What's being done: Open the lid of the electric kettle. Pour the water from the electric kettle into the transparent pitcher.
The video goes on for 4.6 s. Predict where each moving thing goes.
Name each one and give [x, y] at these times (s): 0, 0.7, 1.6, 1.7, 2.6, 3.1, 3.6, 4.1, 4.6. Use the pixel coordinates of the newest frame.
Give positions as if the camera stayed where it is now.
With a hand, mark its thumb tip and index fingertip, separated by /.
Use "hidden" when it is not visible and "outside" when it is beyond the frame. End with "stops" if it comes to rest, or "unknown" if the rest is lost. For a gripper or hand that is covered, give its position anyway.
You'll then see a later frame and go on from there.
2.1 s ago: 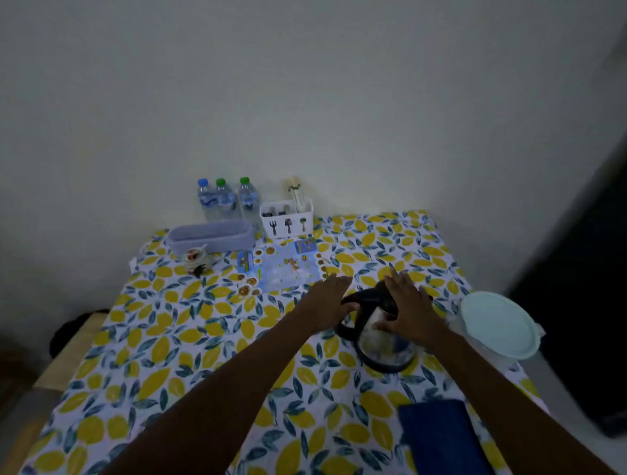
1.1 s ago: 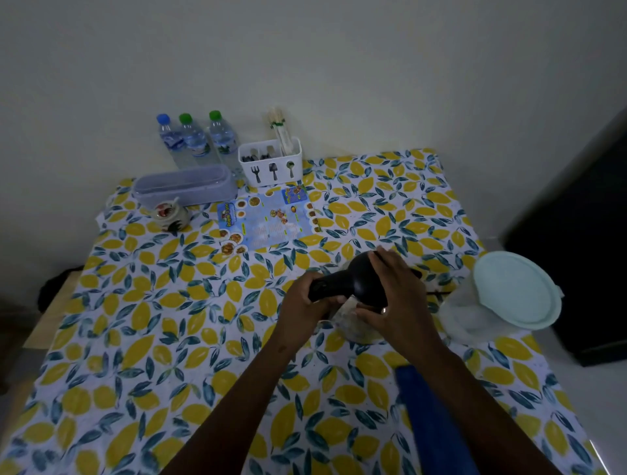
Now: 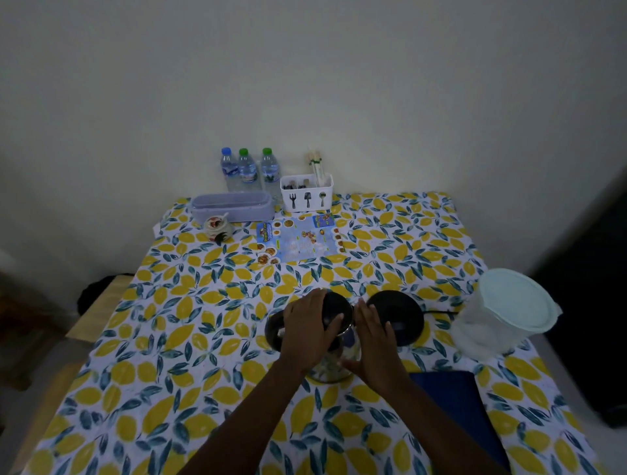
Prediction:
transparent pitcher with mint lid: [501, 315] [501, 315] [501, 315] [501, 315] [502, 308] [492, 316] [439, 304] [391, 294] [393, 283]
left hand: [340, 313]/[323, 290] [272, 309]/[278, 298] [426, 344]/[423, 311] [452, 345]/[449, 312] [529, 337]/[533, 294] [505, 358]/[523, 305] [451, 331]/[451, 269] [405, 320]/[378, 261] [410, 310]/[363, 258]
right hand: [335, 354]/[360, 305] [333, 363]/[356, 309] [455, 387]/[487, 356] [484, 390]/[515, 362] [543, 298]/[535, 308] [532, 307]/[553, 327] [464, 268]/[496, 286] [399, 250]/[426, 256] [384, 241]/[412, 244]

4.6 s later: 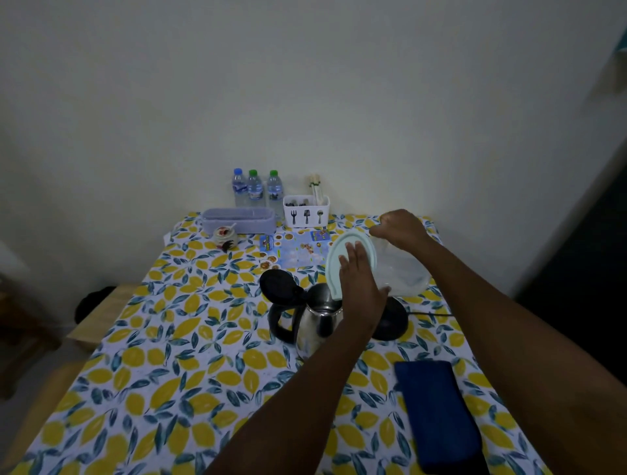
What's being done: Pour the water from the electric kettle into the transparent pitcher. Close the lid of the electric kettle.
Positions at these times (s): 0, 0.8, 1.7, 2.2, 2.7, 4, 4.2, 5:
transparent pitcher with mint lid: [378, 266] [378, 261] [376, 258] [375, 270] [413, 295] [468, 302] stops
left hand: [392, 286]/[355, 244] [391, 278]/[351, 241] [388, 276]/[348, 239] [386, 289]/[356, 245] [422, 312]/[423, 264] [475, 321]/[477, 287] [452, 331]/[451, 303] [302, 304]/[290, 277]
right hand: [372, 234]/[393, 233] [368, 227]/[385, 230] [363, 225]/[382, 228] [375, 234]/[388, 242] [441, 266]/[446, 277] [503, 309]/[515, 294] [468, 342]/[495, 315] [335, 343]/[361, 300]

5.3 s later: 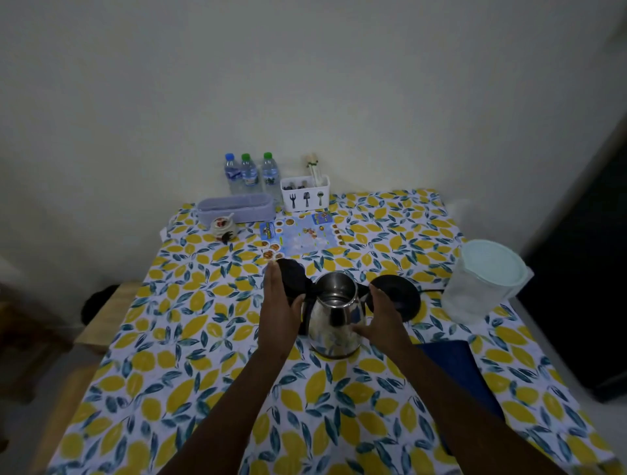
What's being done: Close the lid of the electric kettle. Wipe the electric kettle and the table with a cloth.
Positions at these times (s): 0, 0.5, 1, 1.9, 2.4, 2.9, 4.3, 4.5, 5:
dark blue cloth: [461, 382] [461, 382] [461, 382] [457, 389] [450, 376] [365, 287] [365, 290] [366, 296] [363, 301]
left hand: [302, 293]/[273, 262] [351, 296]/[343, 272] [354, 290]/[338, 267] [414, 384]/[409, 360] [403, 361]/[397, 339] [325, 296]/[307, 278] [334, 296]/[317, 274] [340, 298]/[320, 274] [344, 295]/[322, 272]
right hand: [348, 325]/[371, 286] [356, 327]/[371, 285] [359, 329]/[372, 286] [438, 392]/[445, 360] [442, 365]/[441, 349] [357, 276]/[353, 258] [346, 260]/[349, 270] [352, 269]/[351, 278] [358, 280]/[351, 289]

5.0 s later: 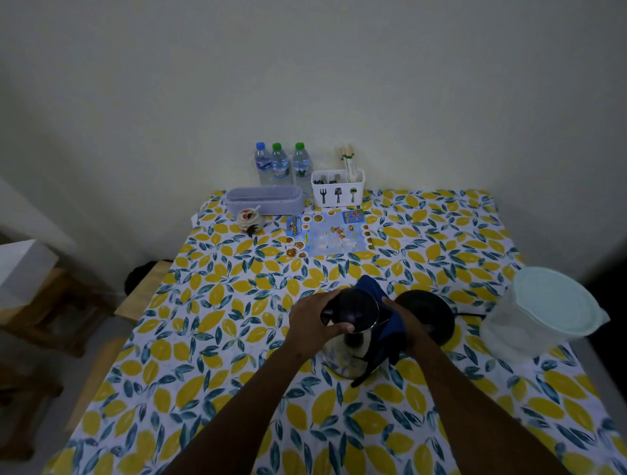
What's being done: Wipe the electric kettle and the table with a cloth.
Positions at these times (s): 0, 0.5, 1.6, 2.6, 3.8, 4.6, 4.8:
steel electric kettle with black lid and handle: [353, 333] [352, 329] [351, 290] stops
dark blue cloth: [385, 323] [354, 352] [405, 377] [337, 378] [421, 381] [402, 436] [462, 446]
left hand: [359, 325]/[340, 289] [355, 326]/[337, 290] [337, 284]/[324, 285] [302, 334]/[295, 317] [305, 437]/[292, 383] [324, 425]/[311, 388] [354, 431]/[347, 391]
right hand: [381, 299]/[373, 306] [373, 344]/[377, 358] [392, 366]/[405, 351] [320, 400]/[318, 375] [405, 380]/[409, 356] [387, 442]/[382, 413] [446, 444]/[447, 416]

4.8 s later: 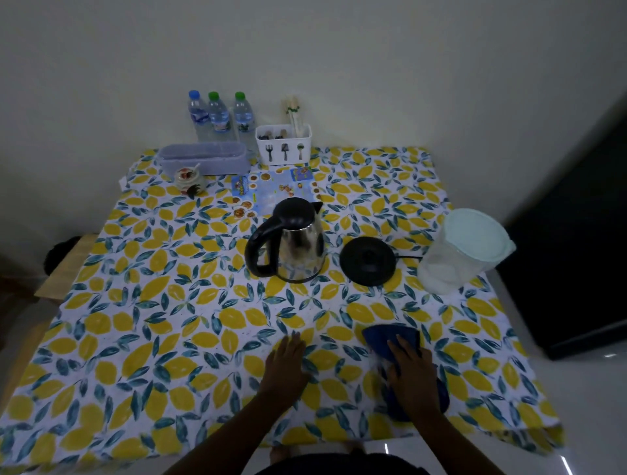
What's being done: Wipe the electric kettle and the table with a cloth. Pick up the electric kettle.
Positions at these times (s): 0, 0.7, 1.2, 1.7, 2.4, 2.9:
steel electric kettle with black lid and handle: [296, 242] [296, 242] [296, 242] [297, 242] [346, 230] [372, 242]
dark blue cloth: [403, 366] [419, 373] [398, 349] stops
left hand: [310, 369]/[302, 336] [343, 369]/[337, 333] [296, 260]/[289, 237] [276, 234]/[269, 232] [333, 213]/[321, 211] [362, 222]/[351, 217]
right hand: [390, 366]/[391, 344] [390, 361]/[399, 351] [320, 256]/[325, 223] [296, 246]/[301, 199] [345, 233]/[364, 186] [370, 244]/[397, 204]

